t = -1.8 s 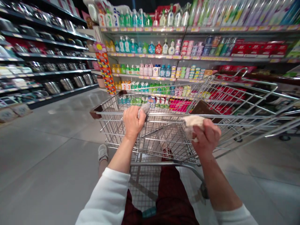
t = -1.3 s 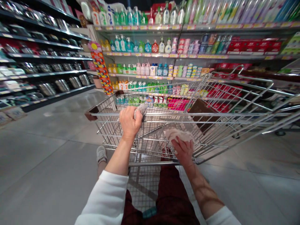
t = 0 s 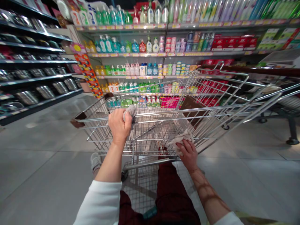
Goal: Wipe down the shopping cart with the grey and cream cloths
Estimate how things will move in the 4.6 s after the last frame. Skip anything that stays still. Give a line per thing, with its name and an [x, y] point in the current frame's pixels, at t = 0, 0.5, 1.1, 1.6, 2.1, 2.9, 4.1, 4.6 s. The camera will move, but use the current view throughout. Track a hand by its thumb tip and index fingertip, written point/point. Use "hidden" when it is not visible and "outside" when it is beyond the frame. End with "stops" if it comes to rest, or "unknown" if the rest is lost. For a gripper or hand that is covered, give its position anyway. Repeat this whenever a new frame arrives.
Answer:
grey cloth: [130, 112] [130, 113] [130, 111] [129, 113] [130, 111] [130, 111] [131, 112] [156, 115]
cream cloth: [180, 141] [209, 115] [190, 138] [244, 98] [196, 138] [223, 130] [181, 111] [185, 111]
left hand: [127, 113]/[128, 115] [127, 113]/[128, 115] [127, 113]/[128, 114] [127, 114]/[127, 116] [127, 113]/[128, 115] [128, 113]/[129, 113] [129, 114]/[129, 114] [160, 118]/[155, 116]
right hand: [181, 149]/[177, 144] [208, 121]/[212, 112] [189, 148]/[186, 143] [235, 115]/[249, 103] [197, 150]/[192, 141] [211, 139]/[212, 135] [164, 107]/[158, 105] [162, 107]/[157, 108]

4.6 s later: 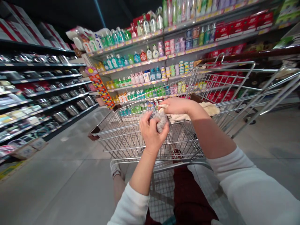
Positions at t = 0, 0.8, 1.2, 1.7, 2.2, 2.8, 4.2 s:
grey cloth: [159, 121] [159, 133] [161, 119] [163, 142] [146, 122] [149, 142] [128, 131]
left hand: [164, 123]/[159, 122] [166, 134]/[161, 129] [170, 127]/[167, 121] [166, 151]/[169, 144] [154, 126]/[149, 117] [150, 147]/[150, 142] [134, 138]/[133, 130]

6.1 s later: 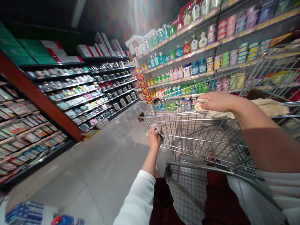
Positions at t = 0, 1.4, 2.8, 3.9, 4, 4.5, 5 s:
grey cloth: [156, 129] [156, 132] [155, 129] [159, 137] [159, 138] [156, 132] [160, 138]
cream cloth: [234, 111] [203, 108] [171, 146] stops
left hand: [158, 135]/[157, 130] [159, 137]/[157, 134] [158, 132]/[154, 129] [162, 141]/[160, 137] [163, 143]/[161, 139] [158, 136]/[155, 133] [162, 140]/[160, 137]
right hand: [201, 105]/[198, 104] [194, 115]/[191, 111] [172, 145]/[172, 136] [173, 146]/[172, 135] stops

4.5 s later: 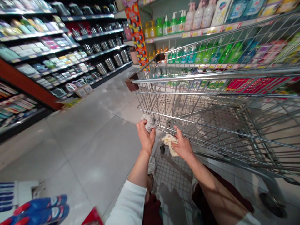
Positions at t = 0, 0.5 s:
grey cloth: [150, 121] [155, 129]
left hand: [152, 127]/[148, 123] [157, 133]/[155, 128]

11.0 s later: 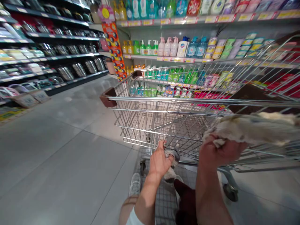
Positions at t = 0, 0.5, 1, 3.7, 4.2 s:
grey cloth: [172, 159] [171, 157] [171, 158] hidden [137, 167]
cream cloth: [248, 129] [220, 136] [258, 138] [165, 153] [163, 155]
left hand: [169, 156]/[165, 142] [167, 154]/[162, 141] [168, 156]/[163, 142] [167, 162]/[165, 150] [139, 154]/[135, 149]
right hand: [218, 136]/[221, 131] [201, 142]/[202, 145] [232, 140]/[237, 133] [165, 146]/[159, 144] [164, 146]/[158, 146]

